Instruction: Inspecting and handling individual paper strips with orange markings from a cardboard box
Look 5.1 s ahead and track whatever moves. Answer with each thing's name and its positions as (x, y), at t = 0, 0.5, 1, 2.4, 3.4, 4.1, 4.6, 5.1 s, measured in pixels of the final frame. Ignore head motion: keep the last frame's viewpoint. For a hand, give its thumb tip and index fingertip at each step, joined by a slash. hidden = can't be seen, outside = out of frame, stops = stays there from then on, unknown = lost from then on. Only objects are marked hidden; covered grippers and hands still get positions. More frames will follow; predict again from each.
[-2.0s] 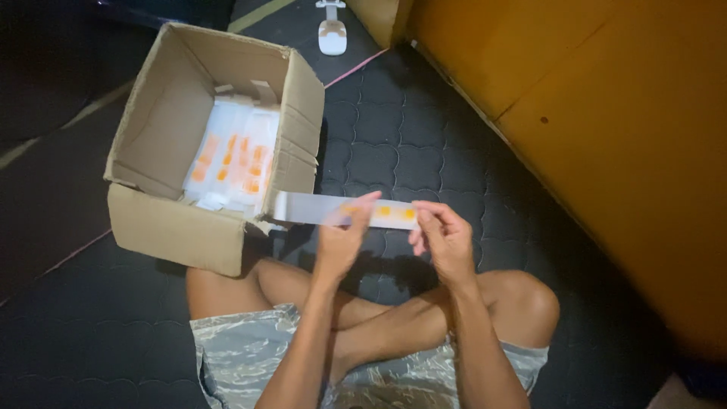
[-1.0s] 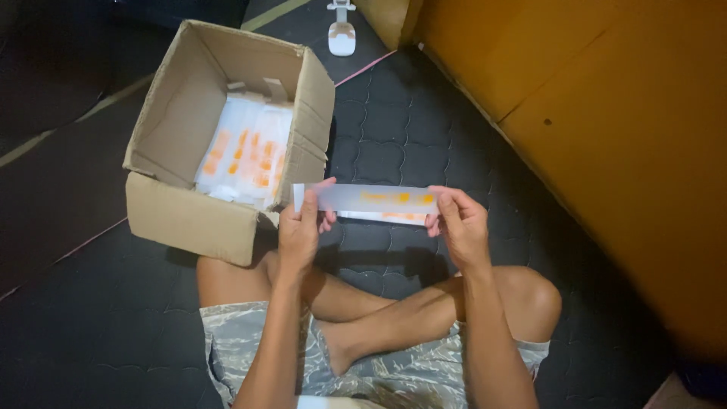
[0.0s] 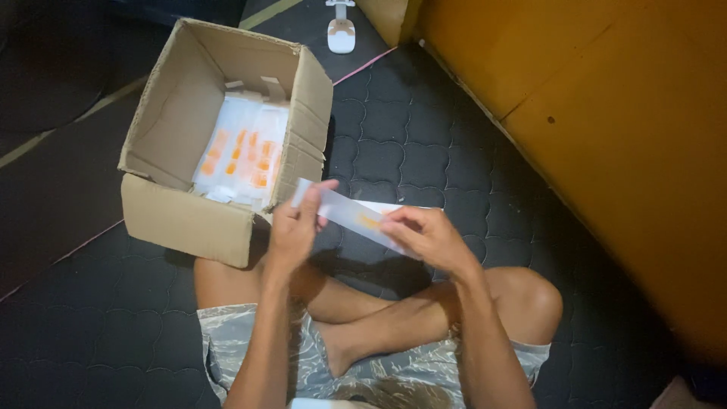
translucent strip with orange markings: (354, 216) (361, 212) (357, 213) (407, 218) (394, 216) (400, 214) (392, 215) (387, 222)
left hand: (314, 193)/(333, 185) (334, 198)/(344, 198) (347, 192)/(352, 219) (357, 241)/(369, 235) (341, 224)/(347, 218) (354, 231)/(361, 222) (335, 212)/(345, 197) (392, 238)/(388, 217)
right hand: (384, 229)/(379, 230) (392, 227)/(383, 222) (378, 218)/(375, 192) (464, 186)/(447, 178) (436, 204)/(427, 191) (454, 202)/(452, 190) (428, 216)/(447, 185) (406, 220)/(429, 180)

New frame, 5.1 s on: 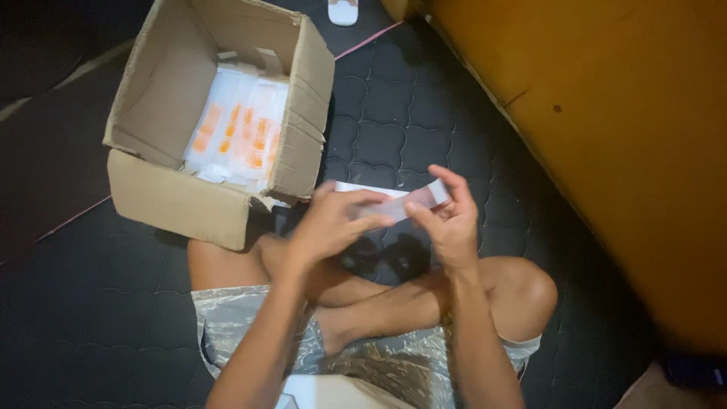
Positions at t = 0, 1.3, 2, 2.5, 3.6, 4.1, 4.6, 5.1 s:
translucent strip with orange markings: (389, 209) (378, 218) (376, 227) (408, 191) (388, 167) (377, 196) (395, 193) (391, 218)
left hand: (394, 225)/(390, 204) (387, 215)/(391, 209) (382, 233)/(392, 230) (353, 213)/(363, 204) (371, 192)/(377, 181) (316, 188)/(312, 170) (323, 192)/(328, 186) (410, 218)/(413, 216)
right hand: (407, 206)/(432, 166) (419, 203)/(407, 175) (402, 192)/(415, 194) (455, 172)/(459, 160) (396, 180)/(391, 153) (413, 220)/(408, 189) (445, 198)/(450, 180) (430, 211)/(433, 201)

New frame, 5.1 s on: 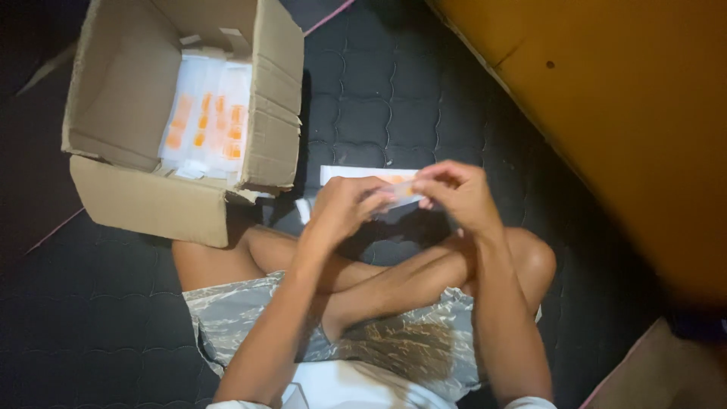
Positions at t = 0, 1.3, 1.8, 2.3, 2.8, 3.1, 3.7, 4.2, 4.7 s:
translucent strip with orange markings: (375, 198) (362, 182) (381, 179) (381, 179) (378, 180) (355, 178) (370, 179) stops
translucent strip with orange markings: hidden hidden hidden hidden hidden hidden (273, 132) (275, 121) (268, 113)
open cardboard box: (186, 106) (186, 106) (186, 106) (186, 106) (186, 106) (186, 106) (213, 129) (218, 128) (197, 125)
left hand: (394, 196)/(397, 193) (311, 190)/(310, 178) (340, 168)/(338, 165) (347, 199)/(348, 162) (339, 182)/(343, 170) (311, 155)/(320, 134) (286, 180)/(274, 172) (279, 174)/(276, 177) (240, 144)/(248, 122)
right hand: (416, 186)/(418, 175) (438, 159)/(433, 152) (437, 174)/(436, 167) (416, 195)/(418, 165) (414, 196)/(406, 170) (388, 184)/(388, 149) (300, 176)/(298, 123) (305, 179)/(304, 129) (277, 161)/(278, 115)

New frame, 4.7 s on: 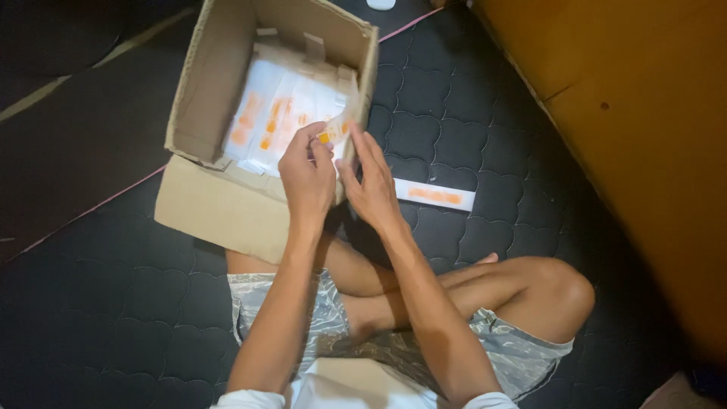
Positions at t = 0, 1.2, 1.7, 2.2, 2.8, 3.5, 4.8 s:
translucent strip with orange markings: (343, 117) (446, 190) (436, 206) (436, 199) (428, 197) (425, 188) (430, 186)
open cardboard box: (270, 119) (265, 97) stops
left hand: (314, 143)/(323, 123) (381, 199)/(387, 186) (447, 199)/(449, 203) (383, 210)/(388, 209) (371, 198)/(370, 195) (369, 194)/(367, 191) (359, 180)/(367, 172)
right hand: (342, 162)/(350, 120) (498, 175)/(493, 173) (447, 192)/(444, 191) (488, 177)/(483, 175) (485, 188)/(478, 179) (469, 179)/(451, 166) (477, 186)/(474, 171)

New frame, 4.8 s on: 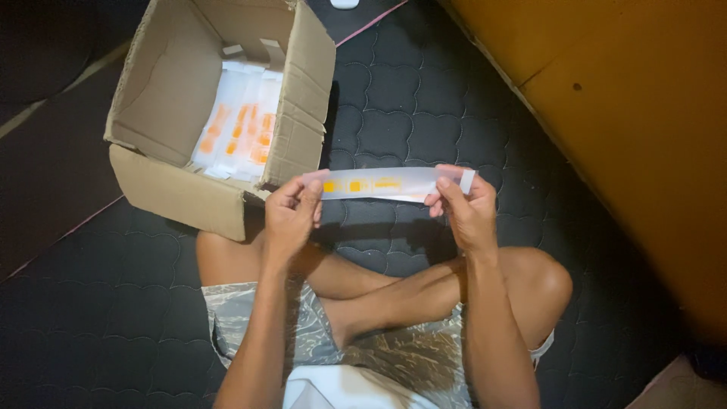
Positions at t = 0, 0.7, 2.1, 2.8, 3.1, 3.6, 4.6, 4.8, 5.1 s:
translucent strip with orange markings: (392, 183) (397, 193) (372, 231) (398, 207) (395, 189) (385, 210) (386, 202) (380, 194) (381, 191)
left hand: (318, 182)/(327, 173) (333, 179)/(350, 175) (386, 192)/(393, 194) (371, 221)/(379, 220) (361, 209)/(369, 209) (356, 224)/(363, 226) (363, 218)/(366, 217) (342, 207)/(342, 195) (336, 196)/(334, 191)
right hand: (440, 179)/(437, 165) (429, 169)/(428, 155) (396, 194)/(387, 183) (453, 159)/(447, 159) (379, 214)/(379, 208) (434, 173)/(425, 175) (454, 168)/(446, 163) (449, 171)/(442, 168) (450, 177)/(445, 176)

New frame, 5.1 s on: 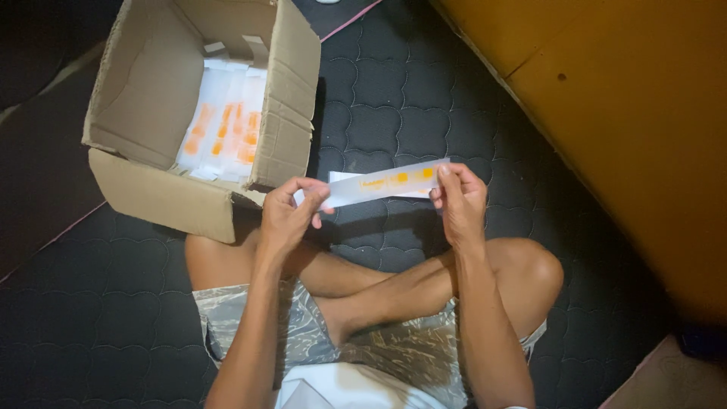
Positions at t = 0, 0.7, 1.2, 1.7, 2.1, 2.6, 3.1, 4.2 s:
translucent strip with orange markings: (373, 185) (368, 193) (371, 189) (361, 199) (341, 197) (389, 221) (367, 204) (382, 170)
left hand: (327, 191)/(325, 186) (324, 194)/(324, 189) (317, 185)/(325, 187) (342, 188)/(348, 185) (282, 178)/(287, 166) (369, 189)/(373, 145) (374, 175)/(376, 178) (331, 194)/(341, 189)
right hand: (441, 169)/(436, 168) (438, 174)/(425, 169) (441, 173)/(431, 170) (373, 185)/(371, 173) (397, 194)/(393, 194) (371, 200)/(368, 201) (387, 177)/(386, 179) (445, 154)/(422, 160)

